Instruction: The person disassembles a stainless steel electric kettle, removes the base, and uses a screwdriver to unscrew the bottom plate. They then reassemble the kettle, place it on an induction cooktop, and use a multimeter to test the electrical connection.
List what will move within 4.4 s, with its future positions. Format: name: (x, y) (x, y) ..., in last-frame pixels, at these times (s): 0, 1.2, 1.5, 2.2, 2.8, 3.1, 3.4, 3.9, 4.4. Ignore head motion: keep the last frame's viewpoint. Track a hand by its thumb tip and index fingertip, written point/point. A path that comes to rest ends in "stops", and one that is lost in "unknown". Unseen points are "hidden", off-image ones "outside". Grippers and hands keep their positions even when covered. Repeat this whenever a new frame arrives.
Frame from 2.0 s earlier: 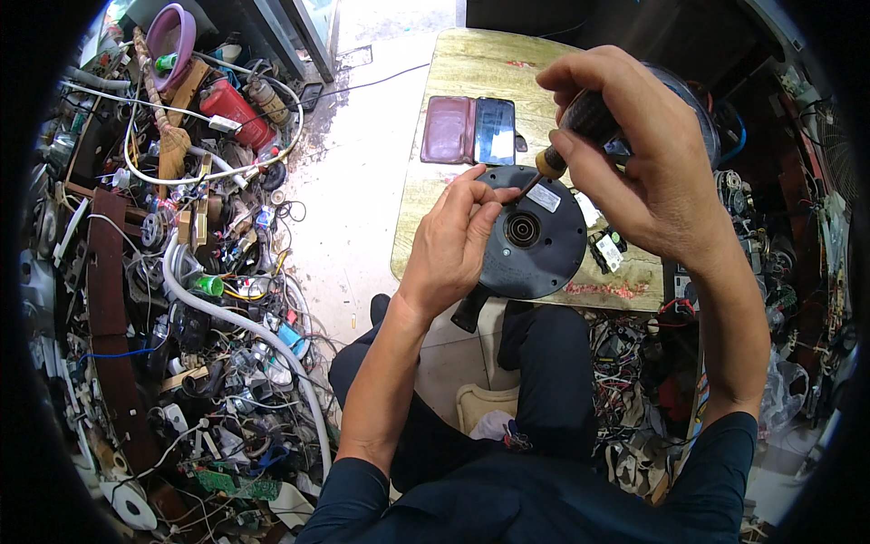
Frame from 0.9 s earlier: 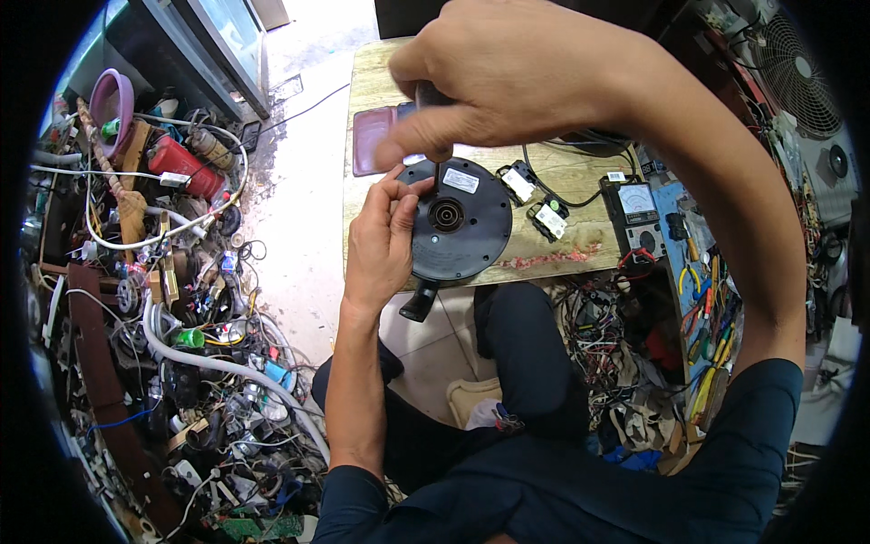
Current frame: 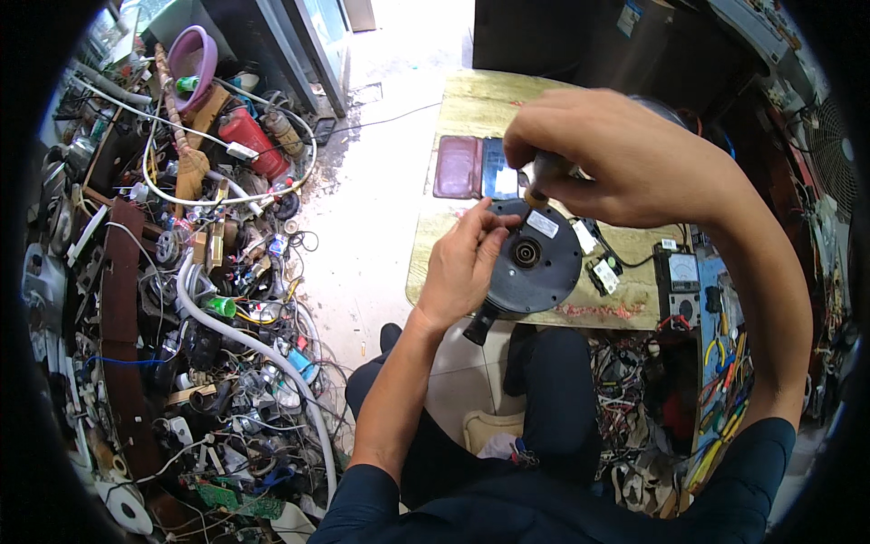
screwdriver with dark handle and yellow collar: (541, 184) (531, 201) (534, 185) (539, 210) (551, 189) (534, 189) (522, 187) (544, 176) (538, 178)
left hand: (500, 233)/(495, 202) (500, 234)/(496, 222) (507, 238)/(506, 220) (508, 228)/(512, 209) (498, 219)/(505, 216) (491, 218)/(493, 211) (485, 213)/(489, 205) (497, 220)/(498, 217) (504, 218)/(503, 214)
right hand: (533, 181)/(533, 153) (516, 178)/(519, 146) (523, 175)/(519, 145) (520, 175)/(515, 136) (541, 191)/(536, 148) (523, 200)/(530, 163) (522, 194)/(521, 159) (541, 187)/(531, 154) (536, 185)/(530, 146)

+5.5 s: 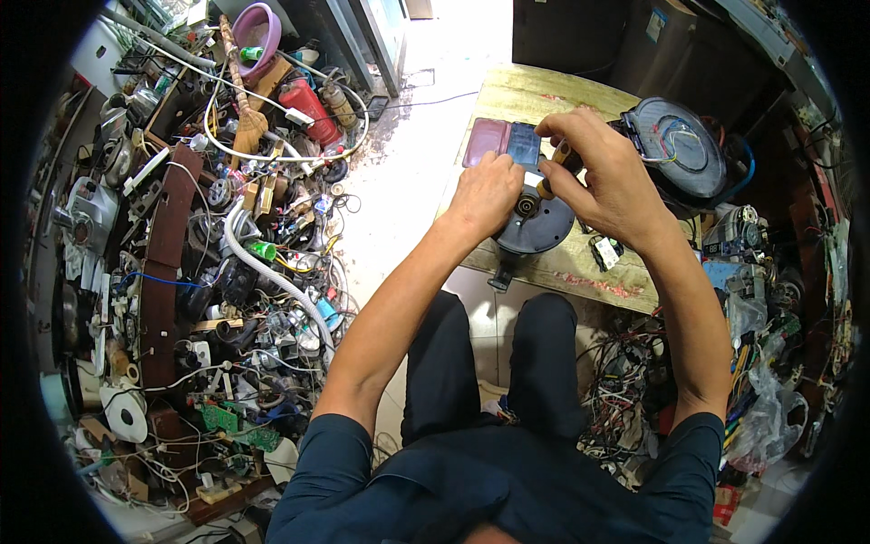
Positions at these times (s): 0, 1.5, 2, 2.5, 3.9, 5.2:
screwdriver with dark handle and yellow collar: (557, 166) hidden hidden hidden (530, 173) (521, 166)
left hand: (514, 186)/(509, 180) (517, 189)/(522, 172) (522, 196)/(522, 177) (526, 185)/(527, 169) (486, 167)/(488, 168) (492, 165)/(497, 167)
right hand: (551, 166)/(547, 132) (495, 174)/(519, 152) (517, 191)/(523, 157) (512, 187)/(529, 157) (523, 175)/(524, 152) (518, 162)/(507, 135)

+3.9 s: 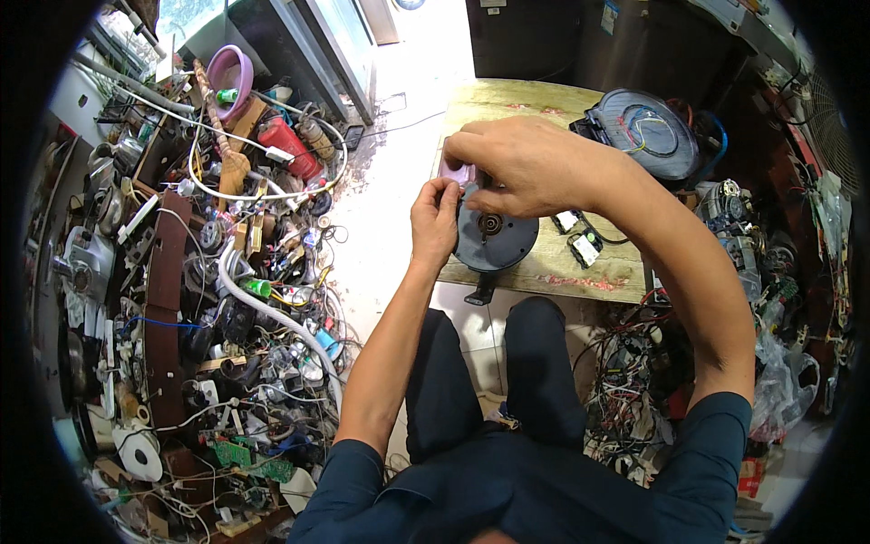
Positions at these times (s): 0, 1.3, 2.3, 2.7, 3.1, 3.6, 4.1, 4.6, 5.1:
screwdriver with dark handle and yellow collar: (485, 185) (476, 180) (468, 173) hidden hidden hidden hidden hidden hidden
left hand: (454, 184)/(457, 184) (458, 182)/(464, 182) (460, 189)/(465, 187) (462, 189)/(469, 188) (470, 194)/(474, 190) stops
right hand: (479, 187)/(478, 166) (473, 176)/(460, 152) (475, 163)/(451, 143) (493, 232)/(492, 217) (505, 240)/(500, 230) (500, 241)/(491, 231) (498, 241)/(506, 231) stops

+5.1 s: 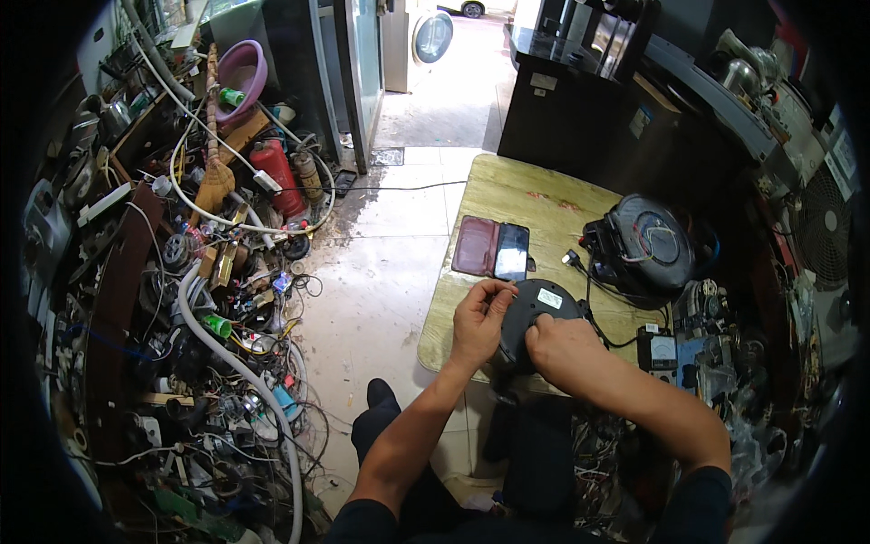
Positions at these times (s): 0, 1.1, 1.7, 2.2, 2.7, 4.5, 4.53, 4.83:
dark stainless steel electric kettle: (519, 356) (519, 356) (519, 356) (519, 356) (519, 356) (543, 322) (547, 320) (550, 319)
round black kettle bottom plate: (537, 316) (537, 316) (537, 316) (537, 316) (537, 316) (559, 283) (563, 280) (574, 272)
left hand: (508, 293)/(510, 288) (607, 393)/(610, 388) (604, 373)/(600, 372) (610, 397)/(613, 383) (499, 406)/(470, 379) (548, 363)/(517, 272) (548, 364)/(516, 272) (545, 370)/(518, 275)
right hand: (540, 350)/(543, 342) (615, 372)/(617, 371) (672, 386)/(673, 379) (710, 398)/(719, 388) (571, 373)/(584, 347) (597, 318)/(569, 291) (601, 313)/(572, 290) (611, 300)/(590, 283)

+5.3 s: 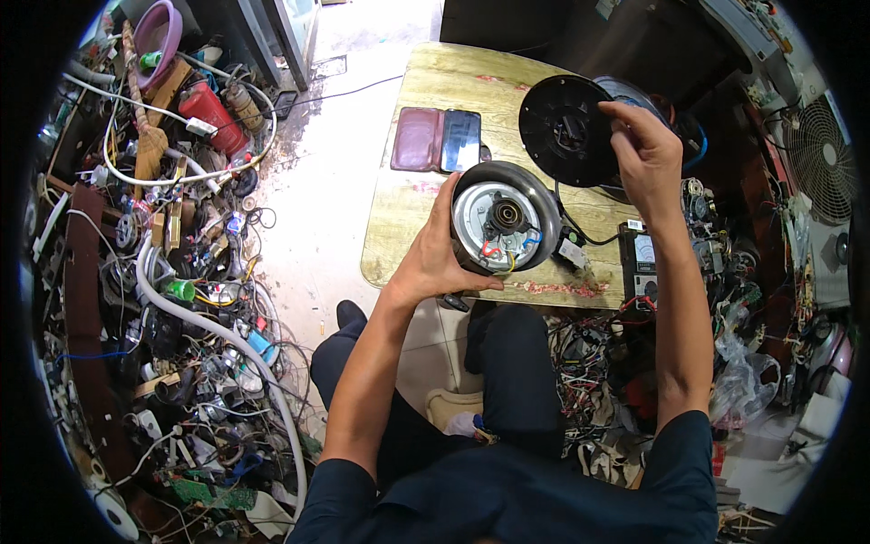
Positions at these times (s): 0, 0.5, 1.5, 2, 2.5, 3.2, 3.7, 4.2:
dark stainless steel electric kettle: (503, 222) (488, 225) (492, 234) (449, 236) hidden hidden hidden hidden
round black kettle bottom plate: (572, 131) (610, 202) (605, 204) (605, 204) (605, 204) hidden hidden hidden
left hand: (498, 283)/(455, 170) (485, 296)/(436, 174) (440, 194)/(452, 178) (307, 181)/(356, 191) unknown
right hand: (617, 128)/(607, 108) (640, 194)/(646, 176) (471, 297)/(441, 292) (460, 294)/(468, 274) unknown

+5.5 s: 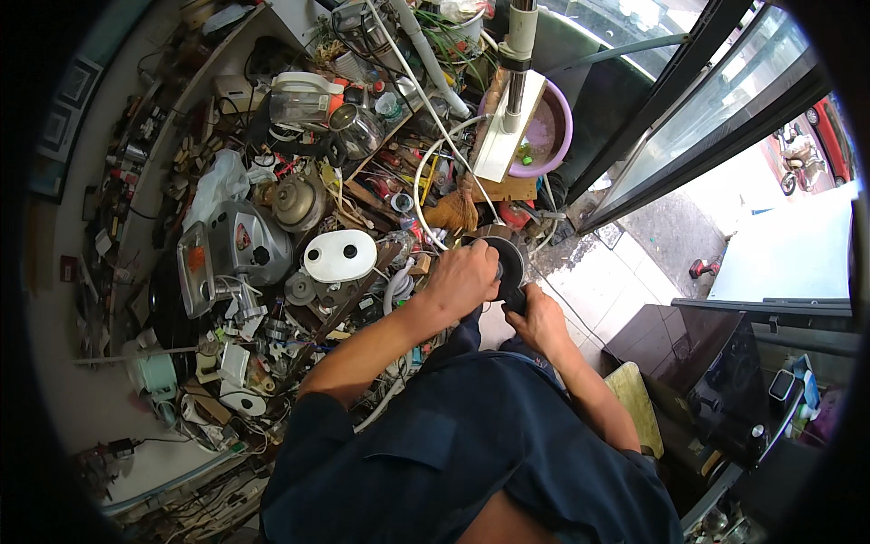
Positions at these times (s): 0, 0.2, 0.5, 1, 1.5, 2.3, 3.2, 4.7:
dark stainless steel electric kettle: (500, 264) (503, 259) (492, 250) (474, 241) (497, 266) (525, 277) (551, 281) (556, 305)
small steel gooseneck kettle: (355, 131) (355, 131) (355, 131) (355, 131) (353, 134) (357, 144) (478, 280) (508, 302)
left hand: (494, 284)/(484, 264) (489, 277)/(479, 258) (492, 265)/(488, 253) (517, 296)/(519, 270) (342, 156)/(329, 152) (350, 157)/(348, 160) (449, 299)/(444, 285) (490, 313)/(482, 304)
right hand: (508, 315)/(525, 297) (503, 307)/(522, 290) (497, 297)/(516, 284) (492, 290)/(493, 277) (515, 308)/(516, 302) (533, 321)/(541, 318) (559, 323)/(566, 312) (553, 347)/(562, 343)

